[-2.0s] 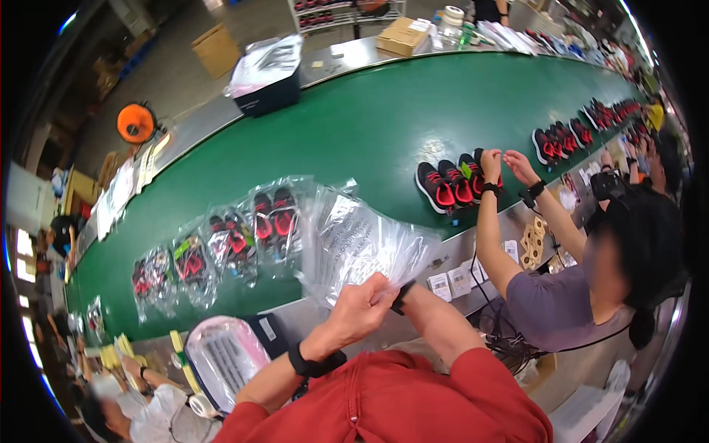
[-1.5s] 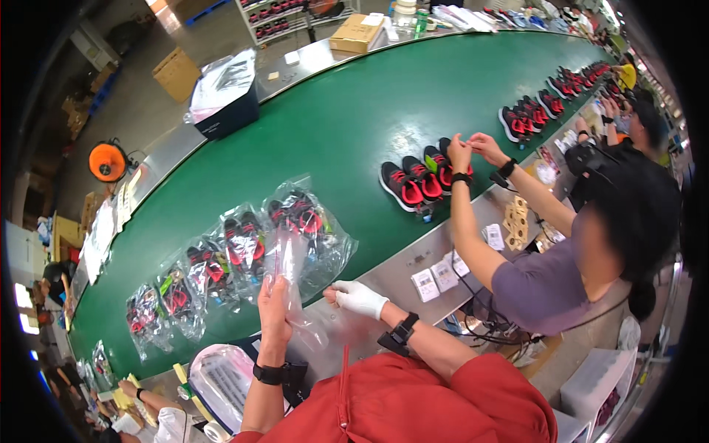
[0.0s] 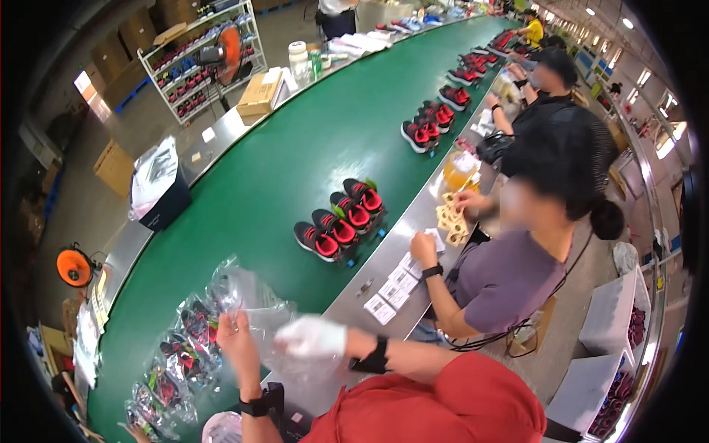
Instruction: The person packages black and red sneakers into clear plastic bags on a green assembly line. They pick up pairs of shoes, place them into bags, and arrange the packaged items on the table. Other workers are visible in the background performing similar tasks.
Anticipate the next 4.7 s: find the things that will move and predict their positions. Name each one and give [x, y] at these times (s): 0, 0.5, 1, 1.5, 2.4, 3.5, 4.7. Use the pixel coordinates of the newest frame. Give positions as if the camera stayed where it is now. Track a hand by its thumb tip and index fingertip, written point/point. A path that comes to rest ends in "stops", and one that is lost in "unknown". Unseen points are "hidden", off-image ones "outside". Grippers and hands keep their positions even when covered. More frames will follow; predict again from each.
pair of black and red sneakers: [325, 235] [317, 240] [298, 263] [312, 325] [304, 332] [226, 289] [226, 289]
pair of black and red sneakers: [358, 203] [358, 203] [358, 203] [358, 203] [358, 203] [358, 203] [326, 233]
bunch of clear plastic bags: [264, 321] [265, 300] [256, 324] [246, 294] [299, 337] [276, 326] [273, 307]
left hand: [240, 315]/[243, 323] [245, 311]/[245, 314] [238, 312]/[242, 317] [285, 306]/[285, 308] [337, 358]/[333, 359] [228, 328]/[227, 323] [260, 316]/[262, 322]
right hand: [290, 340]/[283, 339] [327, 270]/[328, 256] [346, 246]/[320, 250] [321, 360]/[325, 345] [309, 342]/[314, 338] [324, 309]/[328, 303] [323, 276]/[327, 257]

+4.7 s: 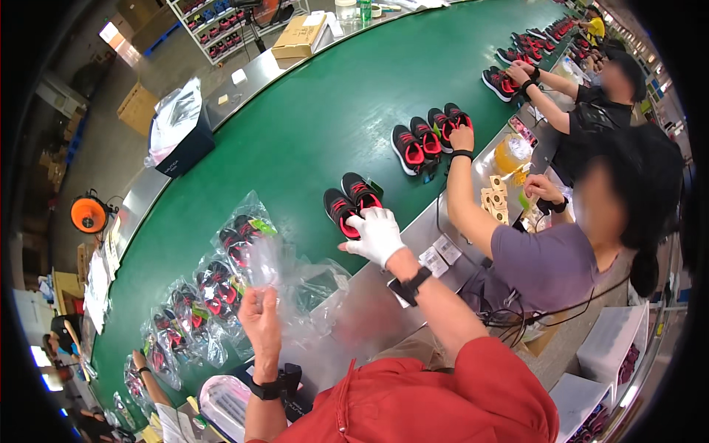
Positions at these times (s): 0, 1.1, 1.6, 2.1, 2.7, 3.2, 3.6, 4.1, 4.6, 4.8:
pair of black and red sneakers: [354, 205] [329, 324] [277, 315] [274, 250] [233, 262] stops
pair of black and red sneakers: [417, 146] [417, 146] [417, 146] [417, 146] [417, 146] [417, 146] [417, 146] [345, 213] [317, 237] [296, 302]
bunch of clear plastic bags: [282, 282] [288, 283] [281, 312] [279, 265] [325, 305] [303, 295] [284, 301] [261, 296] [284, 306] [267, 308]
left hand: [267, 290]/[269, 297] [317, 290]/[316, 290] [313, 333]/[314, 332] [314, 297]/[312, 298] [291, 281]/[298, 277] [336, 317]/[338, 311] [280, 322]/[285, 322] [252, 301]/[254, 308] [247, 292]/[249, 301] [238, 290]/[240, 299]
right hand: [344, 249]/[352, 228] [330, 343]/[334, 328] [318, 309]/[324, 296] [280, 263]/[285, 251] [327, 290]/[330, 293] [336, 323]/[329, 313] [325, 319]/[323, 312] [342, 258]/[352, 237] [345, 245]/[340, 246] [323, 304]/[328, 296]

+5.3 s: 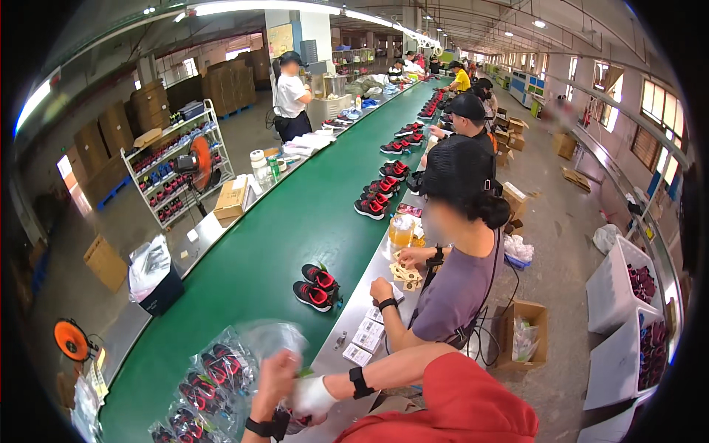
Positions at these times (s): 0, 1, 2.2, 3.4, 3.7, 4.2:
pair of black and red sneakers: [295, 412] [254, 353] [238, 350] stops
pair of black and red sneakers: [317, 288] [317, 288] [317, 288] [294, 310] [275, 311] [296, 386]
bunch of clear plastic bags: [271, 349] [256, 349] [282, 366] [268, 378] [263, 393] [239, 374]
left hand: [286, 361]/[287, 366] [284, 359]/[282, 363] [257, 376]/[264, 381] [245, 373]/[247, 381] [236, 386]/[238, 392] [277, 366]/[278, 373]
right hand: [313, 420]/[308, 410] [267, 381]/[258, 380] [285, 392]/[283, 385] [307, 344]/[310, 332] [289, 315]/[292, 325] [309, 412]/[307, 402]

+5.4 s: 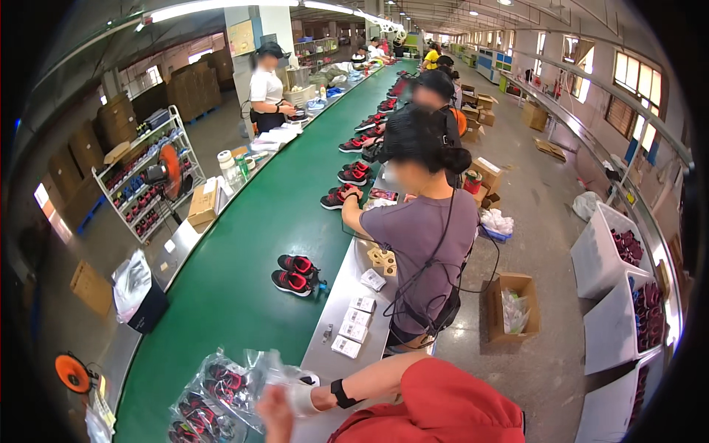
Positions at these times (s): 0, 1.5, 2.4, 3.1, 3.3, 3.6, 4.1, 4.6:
pair of black and red sneakers: [282, 382] [228, 372] stops
pair of black and red sneakers: [295, 276] [295, 276] [295, 276] [295, 276] [258, 291] [242, 290] [255, 379] [276, 408]
bunch of clear plastic bags: [271, 382] [264, 398] [282, 373] [260, 387] [270, 385] [269, 384] [256, 390] [281, 401]
left hand: [281, 389]/[281, 392] [241, 382]/[243, 381] [277, 409]/[280, 410] [226, 390]/[226, 385] [226, 378]/[224, 372] [229, 375]/[227, 371] [258, 377]/[262, 376] [303, 373]/[302, 372]
right hand: [291, 409]/[287, 405] [273, 382]/[280, 384] [294, 385]/[290, 382] [269, 335]/[270, 323] [293, 327]/[288, 314] [274, 313]/[278, 311] [297, 396]/[299, 384] [315, 417]/[308, 411]

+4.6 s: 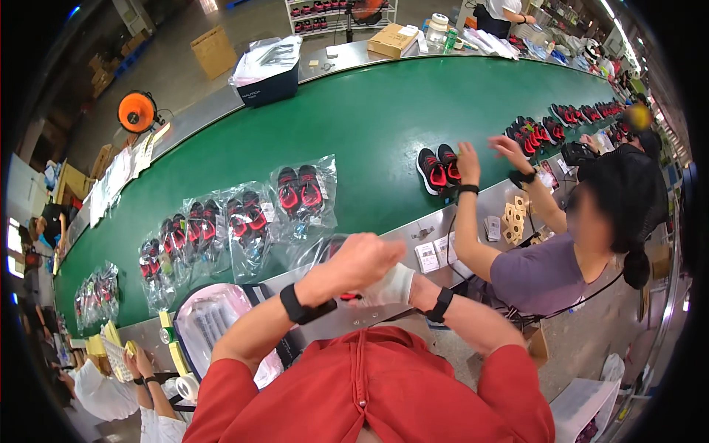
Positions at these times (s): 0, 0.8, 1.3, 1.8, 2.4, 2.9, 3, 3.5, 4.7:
pair of black and red sneakers: [343, 271] [353, 189] [255, 204] stops
bunch of clear plastic bags: [338, 260] [369, 207] [257, 212] stops
bunch of clear plastic bags: hidden hidden hidden [312, 344] [312, 344] [308, 344] [308, 344] [301, 350] [272, 381]
left hand: [390, 256]/[388, 254] [410, 267]/[410, 244] [366, 374]/[361, 370] [338, 357]/[337, 355] [329, 329]/[330, 327] [326, 333]/[328, 332] [324, 336]/[326, 335] [308, 357]/[317, 352] [275, 357]/[290, 350]
right hand: [350, 299]/[348, 288] [355, 200]/[371, 189] [354, 301]/[357, 301] [375, 347]/[374, 345] [368, 330]/[364, 331] [364, 331]/[362, 331] [364, 330]/[362, 330] [374, 323]/[370, 325] [306, 362]/[311, 359]

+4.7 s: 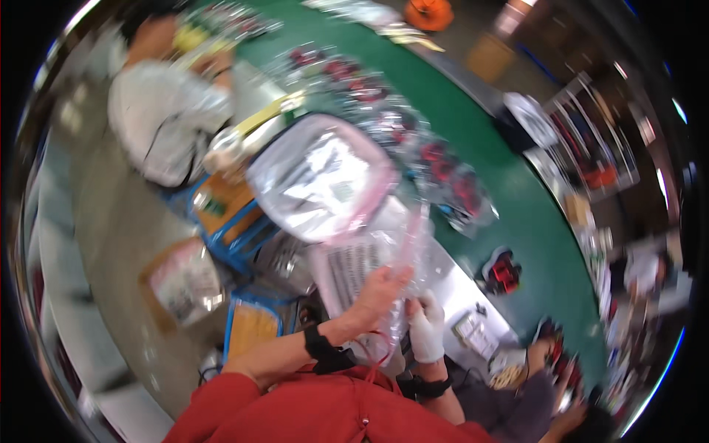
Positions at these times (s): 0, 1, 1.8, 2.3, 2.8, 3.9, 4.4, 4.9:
pair of black and red sneakers: [501, 271] [501, 271] [493, 269] [534, 287] [498, 274] [498, 215] [508, 217] [508, 217]
bunch of clear plastic bags: [374, 277] [491, 269] [519, 220] [514, 232] [539, 239] [500, 230] [499, 254] [507, 258]
left hand: [410, 271]/[416, 280] [484, 298]/[491, 298] [526, 218]/[525, 212] [521, 226]/[516, 223] [531, 257]/[527, 255] [510, 234]/[504, 238] [510, 220]/[508, 226] [507, 263]/[503, 265]
right hand: [410, 299]/[408, 301] [483, 260]/[489, 249] [468, 272]/[478, 276] [553, 310]/[539, 293] [475, 289]/[482, 287] [467, 235]/[465, 235] [517, 272]/[505, 279] [478, 267]/[484, 259]

